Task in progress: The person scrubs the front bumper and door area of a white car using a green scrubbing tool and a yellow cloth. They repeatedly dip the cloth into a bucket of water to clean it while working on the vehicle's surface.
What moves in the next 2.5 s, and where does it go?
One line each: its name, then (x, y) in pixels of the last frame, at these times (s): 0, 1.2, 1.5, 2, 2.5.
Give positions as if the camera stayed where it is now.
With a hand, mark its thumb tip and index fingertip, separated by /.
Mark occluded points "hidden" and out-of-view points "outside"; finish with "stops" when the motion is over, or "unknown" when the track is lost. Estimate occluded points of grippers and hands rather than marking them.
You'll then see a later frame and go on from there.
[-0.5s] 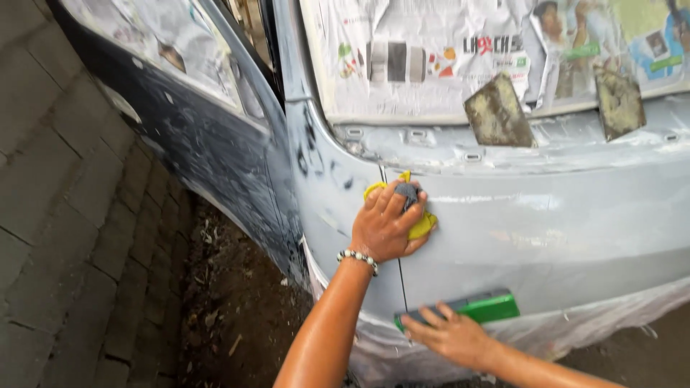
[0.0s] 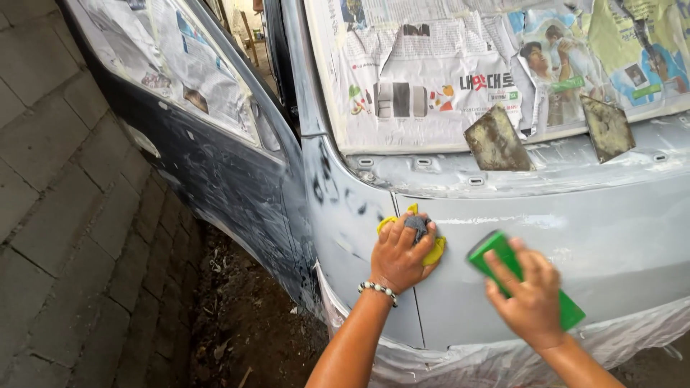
green sanding block: (525, 281) (460, 270) (445, 262) (451, 256) (475, 258)
yellow cloth with gray pad: (414, 236) (400, 229) (396, 233) stops
left hand: (437, 249)/(434, 226) (427, 242)/(412, 208) (420, 242)/(403, 210) (414, 236)/(400, 211) (405, 235)/(392, 210)
right hand: (488, 283)/(485, 257) (437, 255)/(448, 223) (430, 245)/(438, 212) (430, 246)/(440, 215) (448, 235)/(469, 204)

